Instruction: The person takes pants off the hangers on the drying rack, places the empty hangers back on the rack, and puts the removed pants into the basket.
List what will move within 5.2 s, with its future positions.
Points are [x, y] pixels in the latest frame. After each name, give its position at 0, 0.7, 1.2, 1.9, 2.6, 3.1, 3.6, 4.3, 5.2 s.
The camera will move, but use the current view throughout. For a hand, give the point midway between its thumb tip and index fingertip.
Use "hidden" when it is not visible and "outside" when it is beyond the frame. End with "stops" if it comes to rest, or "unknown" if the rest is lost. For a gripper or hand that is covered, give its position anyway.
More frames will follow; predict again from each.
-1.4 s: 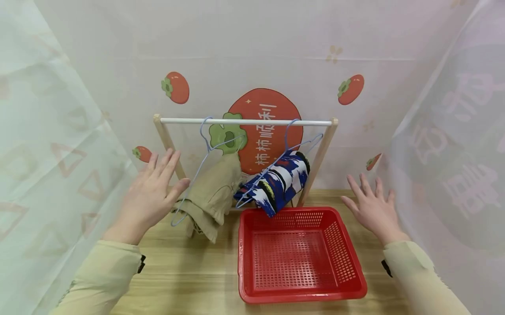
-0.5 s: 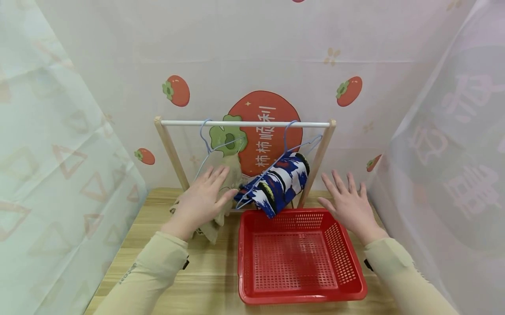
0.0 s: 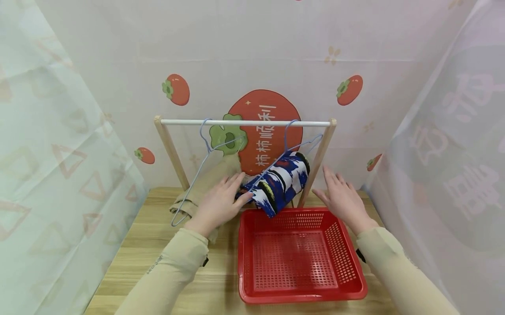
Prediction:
blue and white patterned shorts: [279, 183] [279, 183] [279, 183] [281, 182] [280, 184] [279, 186] [279, 188] [276, 193] [277, 195]
light blue wire hanger: [284, 158] [284, 158] [284, 158] [284, 158] [284, 158] [283, 158] [282, 159] [280, 161] [273, 158]
left hand: [245, 184] [248, 190] [250, 195] [256, 190] [255, 189] [248, 192] [245, 192] [239, 192] [234, 190]
right hand: [317, 179] [318, 156] [316, 152] stops

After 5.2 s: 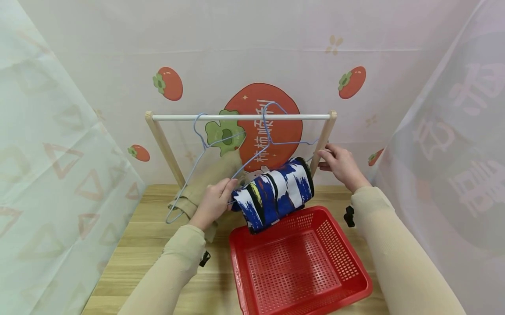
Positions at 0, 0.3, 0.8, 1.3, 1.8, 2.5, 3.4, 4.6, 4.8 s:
blue and white patterned shorts: [274, 194] [272, 194] [268, 194] [263, 197] [262, 199] [260, 205] [260, 202] [262, 190] [263, 188]
light blue wire hanger: [271, 155] [269, 154] [263, 154] [258, 158] [256, 162] [254, 168] [252, 160] [251, 149] [251, 149]
left hand: [229, 189] [227, 188] [220, 189] [214, 195] [214, 199] [212, 205] [214, 198] [217, 187] [219, 187]
right hand: [316, 147] [316, 148] [315, 148] [315, 148] [316, 147] [315, 147] [316, 147] [252, 198] [243, 204]

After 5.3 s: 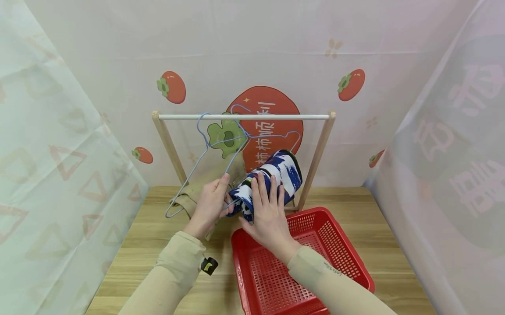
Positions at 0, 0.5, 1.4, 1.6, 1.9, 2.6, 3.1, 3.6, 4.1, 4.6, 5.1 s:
light blue wire hanger: [252, 150] [253, 150] [253, 151] [253, 151] [253, 153] [254, 155] [255, 156] [253, 157] stops
right hand: [243, 200] [241, 193] [249, 202] [248, 204] [250, 204] [257, 206] [261, 208] [274, 205] [278, 209] [286, 202] [280, 203]

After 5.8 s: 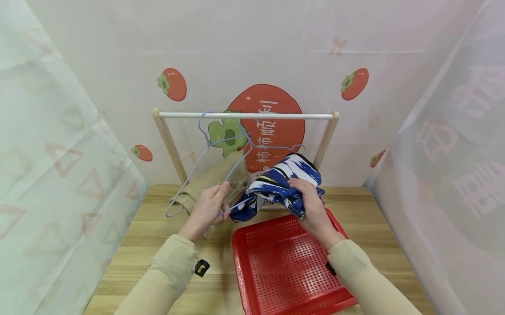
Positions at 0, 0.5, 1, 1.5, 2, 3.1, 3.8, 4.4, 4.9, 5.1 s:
blue and white patterned shorts: [281, 186] [283, 186] [287, 183] [282, 180] [290, 181] [307, 186] [314, 197] [310, 198] [309, 200] [306, 201]
light blue wire hanger: [256, 160] [259, 163] [261, 163] [256, 162] [258, 163] [262, 172] [260, 159] [263, 159] [269, 160] [268, 160]
left hand: [224, 194] [226, 197] [227, 197] [223, 197] [222, 198] [218, 204] [213, 197] [219, 192] [227, 193] [229, 196]
right hand: [286, 193] [293, 189] [299, 185] [310, 179] [322, 178] [345, 181] [349, 189] [343, 189] [339, 190] [337, 192]

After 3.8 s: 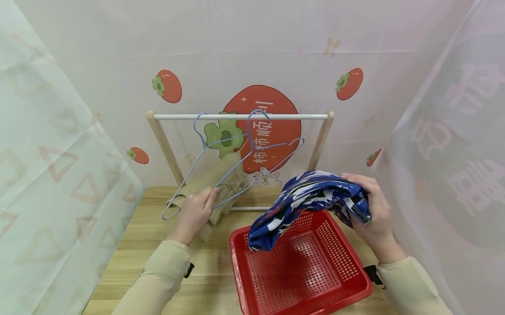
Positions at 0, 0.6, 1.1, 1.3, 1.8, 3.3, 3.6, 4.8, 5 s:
blue and white patterned shorts: [309, 197] [306, 199] [305, 200] [302, 202] [302, 203] [292, 211] [294, 210] [288, 244] [288, 246]
left hand: [209, 199] [216, 194] [223, 195] [226, 197] [224, 206] [247, 218] [248, 220] [259, 272] [256, 276]
right hand: [344, 189] [338, 189] [335, 190] [333, 192] [329, 192] [325, 199] [328, 200] [328, 242] [327, 249]

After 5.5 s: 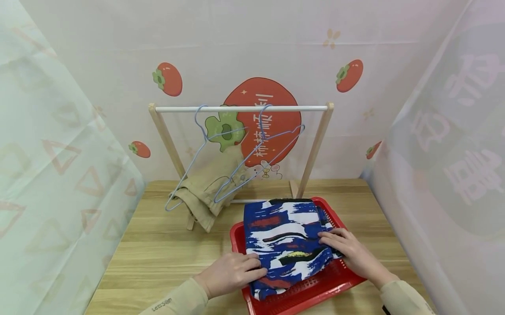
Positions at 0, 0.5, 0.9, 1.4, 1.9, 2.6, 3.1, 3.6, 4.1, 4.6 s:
blue and white patterned shorts: [287, 244] [288, 256] [291, 259] [290, 258] [286, 254] [285, 249] stops
left hand: [258, 278] [254, 290] [247, 279] [242, 270] [237, 258] [235, 244] [219, 219] [178, 183] [179, 179] [184, 185]
right hand: [324, 246] [322, 254] [328, 256] [326, 259] [322, 260] [317, 247] [310, 224] [303, 208] [286, 197] [274, 192]

